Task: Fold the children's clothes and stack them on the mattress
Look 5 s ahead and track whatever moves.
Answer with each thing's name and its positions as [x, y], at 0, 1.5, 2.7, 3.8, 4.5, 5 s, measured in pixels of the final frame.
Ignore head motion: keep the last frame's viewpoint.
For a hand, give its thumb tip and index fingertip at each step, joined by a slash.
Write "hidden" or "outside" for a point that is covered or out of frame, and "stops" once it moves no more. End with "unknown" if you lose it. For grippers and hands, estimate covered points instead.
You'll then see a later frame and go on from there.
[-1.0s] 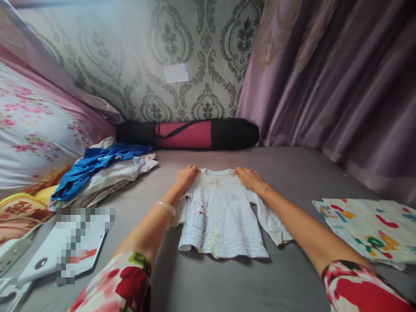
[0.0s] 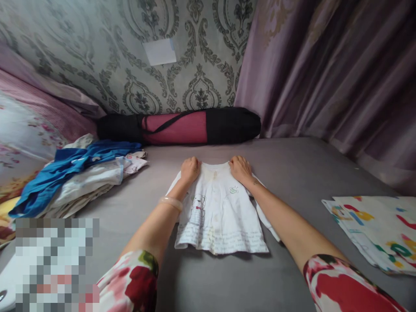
white baby shirt with bear pocket: [218, 206] [215, 197] stops
left hand: [200, 162]/[198, 163] [239, 177]/[245, 173] [238, 177]/[244, 173] [255, 182]/[247, 170] stops
right hand: [230, 163]/[231, 163] [297, 179]/[298, 183] [302, 193]/[304, 196] unknown

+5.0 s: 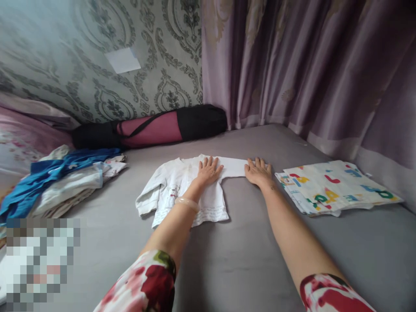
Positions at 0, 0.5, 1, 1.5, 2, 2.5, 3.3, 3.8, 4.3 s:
left hand: [222, 167]/[217, 159] [165, 175]/[163, 170] [147, 189]/[143, 189] [143, 198]/[140, 199] [134, 200]/[140, 194] [121, 199]/[118, 205] [121, 190]/[120, 186] [108, 187]/[116, 180] [109, 191]/[115, 180]
right hand: [247, 165]/[249, 160] [242, 164]/[241, 156] [194, 165]/[200, 158] [195, 165]/[200, 156] [195, 165]/[200, 156] [184, 164]/[183, 161] [182, 162]/[182, 160] [180, 163]/[181, 158] [182, 166]/[175, 162]

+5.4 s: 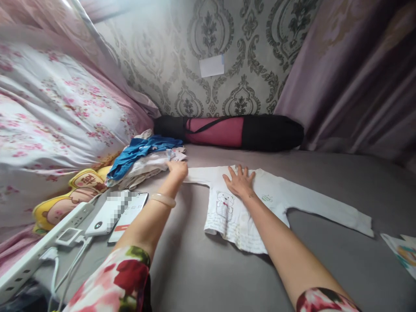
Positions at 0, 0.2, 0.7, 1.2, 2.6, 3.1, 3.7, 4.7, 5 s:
left hand: [188, 169]/[187, 168] [219, 169]/[217, 165] [194, 174]/[188, 169] [180, 171]/[175, 165] [205, 224]/[207, 220] [205, 225]/[208, 211] [195, 223]/[203, 214] [209, 233]/[209, 231] [244, 256]/[239, 242]
right hand: [224, 175]/[230, 168] [226, 176]/[230, 168] [225, 175]/[230, 168] [225, 174]/[230, 167] [293, 260]/[288, 237] [297, 260]/[289, 238] [313, 266]/[292, 249] [304, 268]/[295, 273] [254, 253]/[252, 252]

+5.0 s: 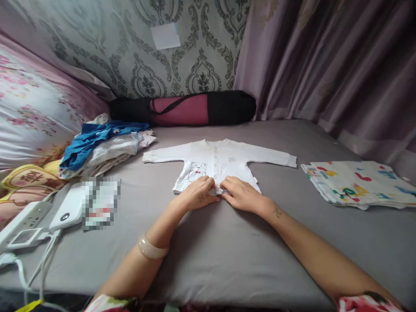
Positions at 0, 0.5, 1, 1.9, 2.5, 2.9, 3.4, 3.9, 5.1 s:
left hand: [218, 198]/[213, 190] [214, 194]/[213, 195] [217, 196]/[214, 202] [266, 199]/[261, 191] [256, 196]/[258, 195] [259, 193]/[256, 196] [277, 218]/[265, 197] [284, 227]/[268, 201] [177, 179]/[178, 182]
right hand: [225, 194]/[223, 194] [229, 173]/[233, 180] [222, 183]/[223, 192] [255, 160]/[248, 158] [255, 158]/[248, 159] [258, 160]/[249, 159] [226, 162]/[225, 154] [226, 159]/[225, 151] [222, 196]/[224, 205]

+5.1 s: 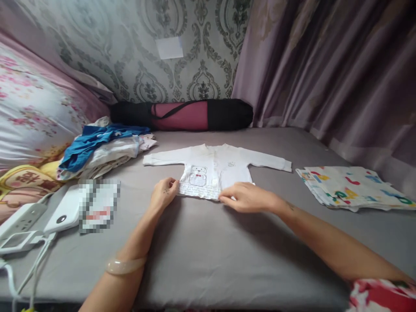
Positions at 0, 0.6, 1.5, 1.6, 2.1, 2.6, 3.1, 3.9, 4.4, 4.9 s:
left hand: [178, 182]/[178, 185] [180, 185]/[178, 191] [177, 190]/[182, 184] [176, 190]/[182, 184] [172, 188]/[172, 184] [169, 183]/[168, 179] [176, 190]/[183, 184] [179, 186]/[185, 179] [183, 188]/[188, 177] [196, 182]/[196, 181]
right hand: [223, 198]/[225, 207] [181, 163]/[181, 160] [191, 160]/[188, 157] [190, 166]/[191, 160] [175, 187]/[181, 173] [157, 236]/[156, 216] [199, 187]/[196, 175] [184, 194]/[182, 181] [220, 179]/[220, 167] [228, 179]/[228, 169]

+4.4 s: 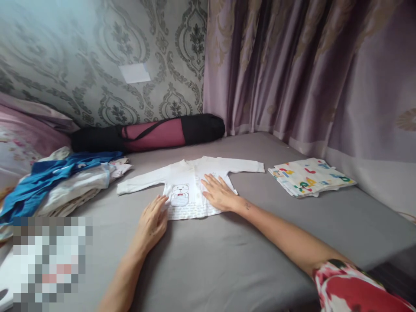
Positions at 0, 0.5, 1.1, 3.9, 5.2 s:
left hand: [166, 211]/[169, 198] [179, 202]/[179, 200] [204, 199]/[199, 187] unknown
right hand: [202, 193]/[201, 181] [210, 191]/[209, 180] [212, 188]/[206, 183] [223, 141]/[222, 142] [214, 159]/[212, 156]

